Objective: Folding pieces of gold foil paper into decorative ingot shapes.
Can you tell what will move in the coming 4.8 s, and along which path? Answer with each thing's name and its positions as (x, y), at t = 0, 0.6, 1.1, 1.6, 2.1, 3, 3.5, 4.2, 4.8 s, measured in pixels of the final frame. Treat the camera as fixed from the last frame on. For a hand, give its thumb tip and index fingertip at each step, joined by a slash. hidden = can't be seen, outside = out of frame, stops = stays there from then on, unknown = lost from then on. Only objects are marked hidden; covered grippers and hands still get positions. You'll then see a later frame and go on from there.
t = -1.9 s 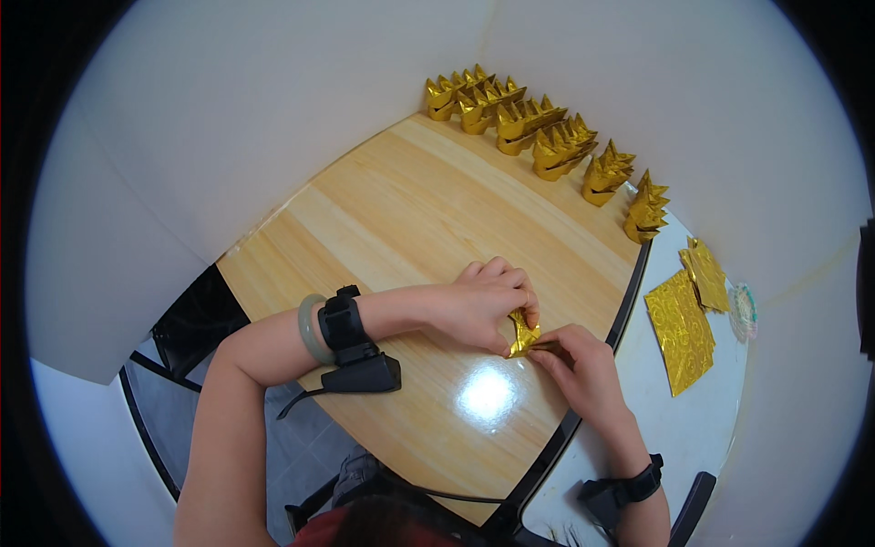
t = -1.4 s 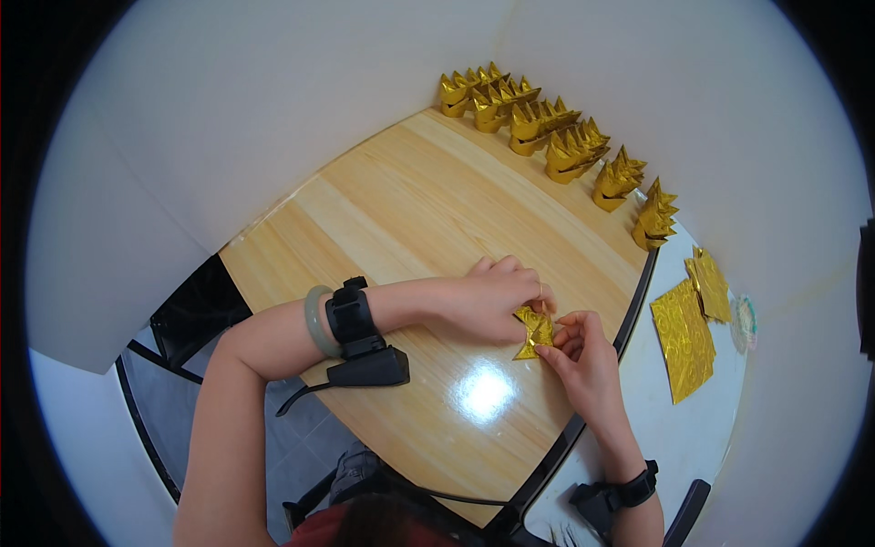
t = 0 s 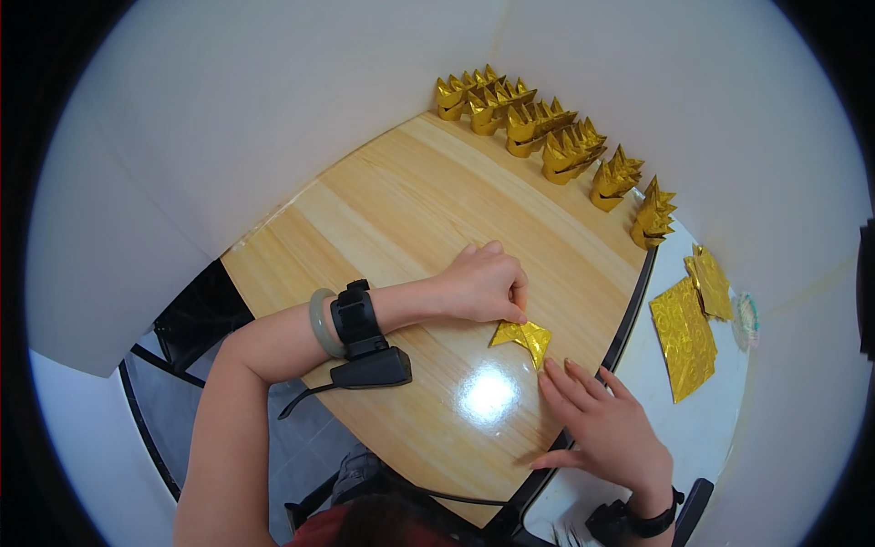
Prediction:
left hand: (518, 324)/(510, 315) (508, 333)/(511, 324) (509, 333)/(519, 324) (507, 333)/(519, 324) (509, 333)/(522, 328) stops
right hand: (535, 460)/(552, 377) (547, 359)/(545, 334) (554, 345)/(554, 319) (554, 363)/(550, 341) (552, 348)/(557, 332) (549, 363)/(543, 348) (545, 370)/(538, 354) (551, 391)/(552, 351) (555, 360)/(569, 347)

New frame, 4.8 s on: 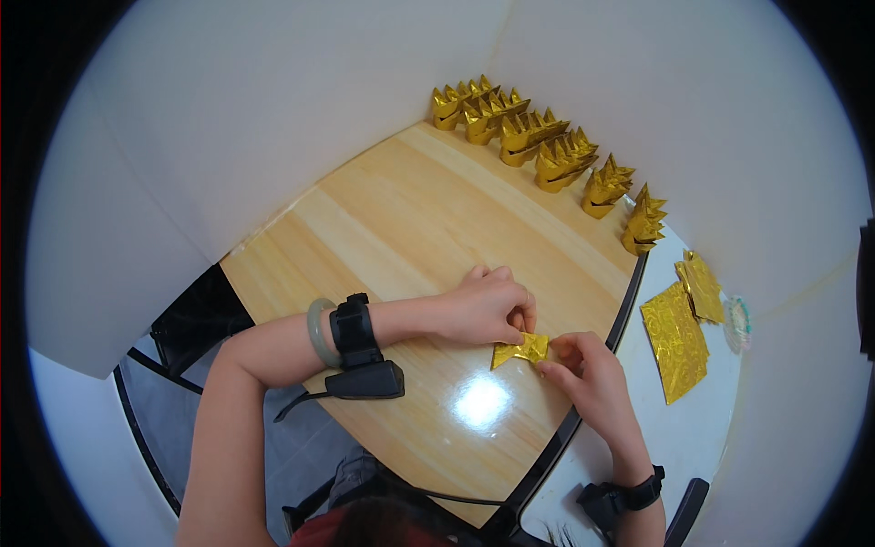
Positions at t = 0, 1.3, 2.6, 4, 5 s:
gold foil paper ingot: (522, 350) (569, 347) (579, 374) (551, 365) (554, 357)
left hand: (516, 344)/(520, 333) (552, 331)/(558, 325) (529, 365)/(559, 354) (521, 366)/(531, 359) (522, 331)/(544, 339)
right hand: (548, 363)/(561, 350) (581, 333)/(556, 327) (563, 341)/(548, 348) (567, 391)/(571, 375) (580, 380)/(583, 372)

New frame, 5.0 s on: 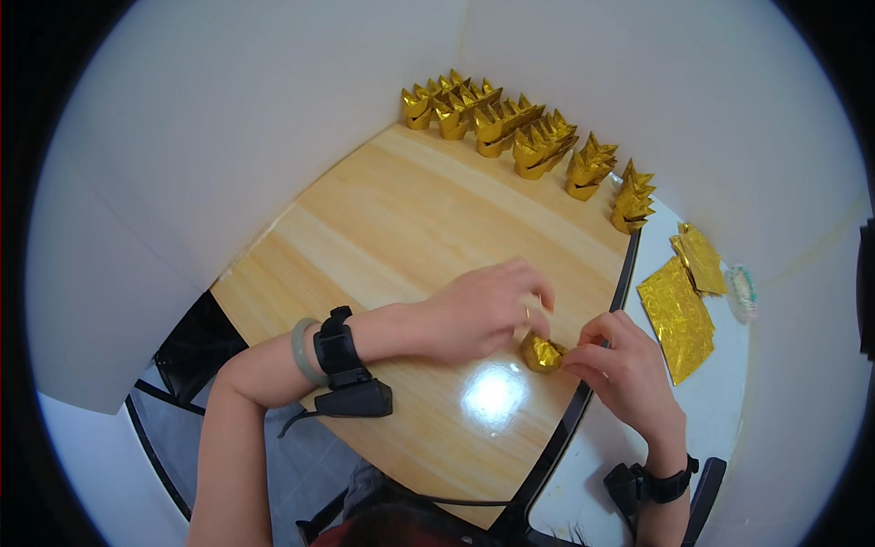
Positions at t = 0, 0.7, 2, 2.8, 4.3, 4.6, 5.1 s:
gold foil paper ingot: (543, 353) (567, 201) (574, 195) stops
gold foil paper sheet: (678, 321) (678, 321) (682, 308) (688, 311) (540, 332) (550, 323) (551, 313)
left hand: (512, 327)/(535, 333) (511, 321)/(510, 318) (506, 322)/(509, 319) (501, 320)/(506, 316) (505, 346)/(521, 285) (496, 351)/(516, 283) (491, 352)/(515, 290)
right hand: (578, 372)/(580, 364) (590, 208)/(590, 207) (661, 354)/(674, 338) (659, 347)/(668, 356) (500, 371)/(539, 300) (556, 331)/(590, 286) (530, 367)/(564, 299)

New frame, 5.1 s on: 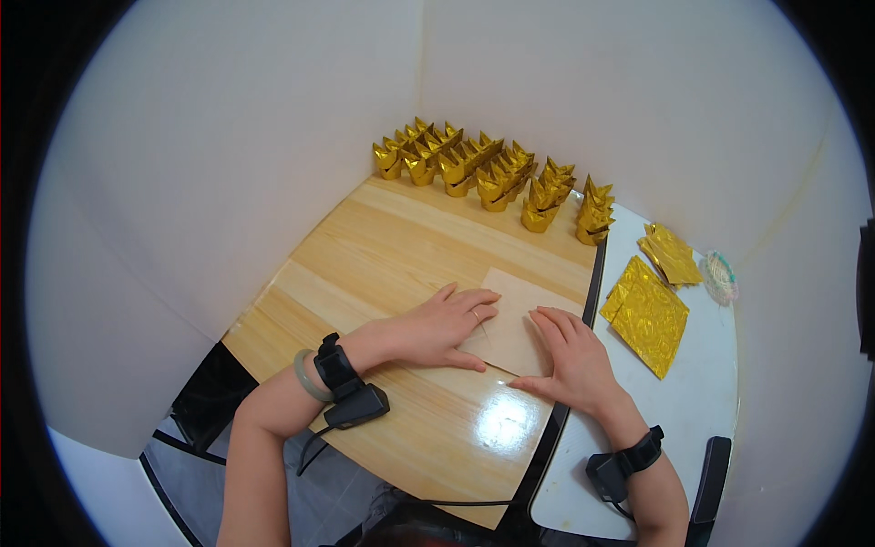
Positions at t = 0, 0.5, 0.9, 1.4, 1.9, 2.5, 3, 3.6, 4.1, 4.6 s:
gold foil paper sheet: (520, 325) (520, 325) (519, 315) (510, 311) (513, 310) (518, 320) (513, 318) (507, 314) (504, 312) (517, 318)
left hand: (479, 371)/(494, 313) (475, 350)/(490, 318) (483, 313)/(471, 301) (475, 313)/(480, 259) (498, 377)/(516, 313) (496, 375)/(515, 324) (486, 356)/(509, 335) (492, 383)/(523, 350) (495, 383)/(517, 340) (484, 341)/(496, 315)
right hand: (516, 379)/(538, 314) (527, 371)/(538, 316) (545, 340)/(558, 308) (542, 344)/(564, 293) (499, 384)/(526, 316) (535, 362)/(561, 307) (557, 353)/(546, 335) (544, 347)/(551, 306) (510, 388)/(535, 318) (505, 399)/(516, 335)

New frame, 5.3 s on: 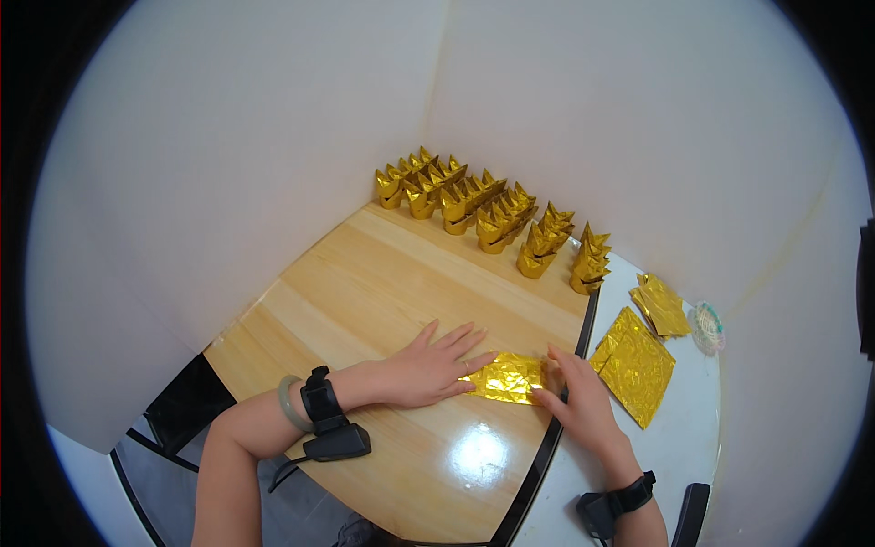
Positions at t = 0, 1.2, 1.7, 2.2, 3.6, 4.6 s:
gold foil paper sheet: (505, 377) (495, 378) (502, 376) (503, 378) (497, 378) (492, 414)
left hand: (467, 388)/(491, 352) (466, 384)/(496, 348) (469, 390)/(502, 397) (470, 390)/(503, 393) (468, 389)/(496, 354) (472, 439)/(490, 402)
right hand: (536, 395)/(551, 351) (525, 397)/(532, 384) (537, 381)/(550, 362) (529, 388)/(543, 371) (487, 443)/(513, 368) (508, 435)/(519, 408)

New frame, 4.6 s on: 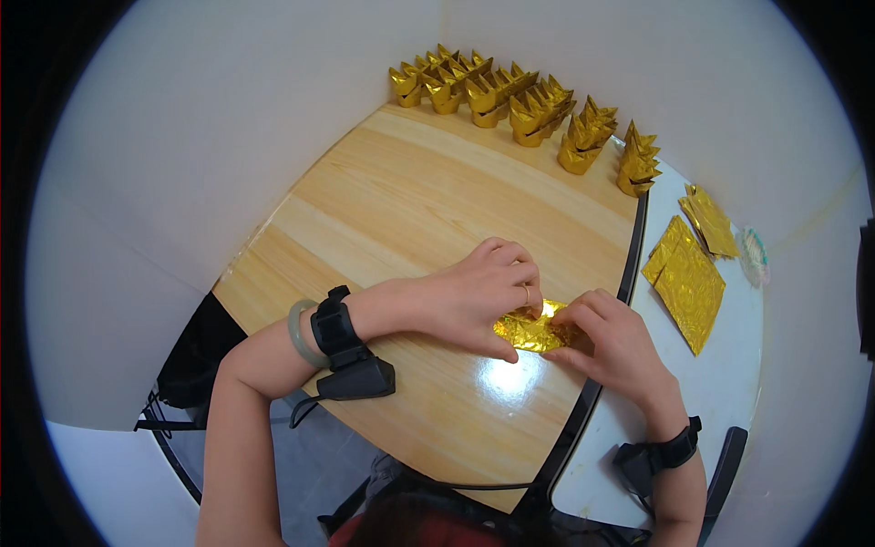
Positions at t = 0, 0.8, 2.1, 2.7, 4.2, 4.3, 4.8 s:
gold foil paper sheet: (535, 330) (535, 311) (548, 316) (535, 322) (525, 321) stops
left hand: (512, 359)/(533, 315) (521, 304)/(521, 292) (519, 321)/(528, 312) (520, 313)/(524, 288) (528, 309)/(518, 297) (526, 304)/(516, 292) (517, 303)/(503, 297)
right hand: (553, 355)/(565, 323) (560, 319)/(562, 307) (567, 385)/(587, 300) (566, 373)/(546, 321) (547, 330)/(555, 305) (548, 330)/(558, 304) (555, 331)/(564, 301)

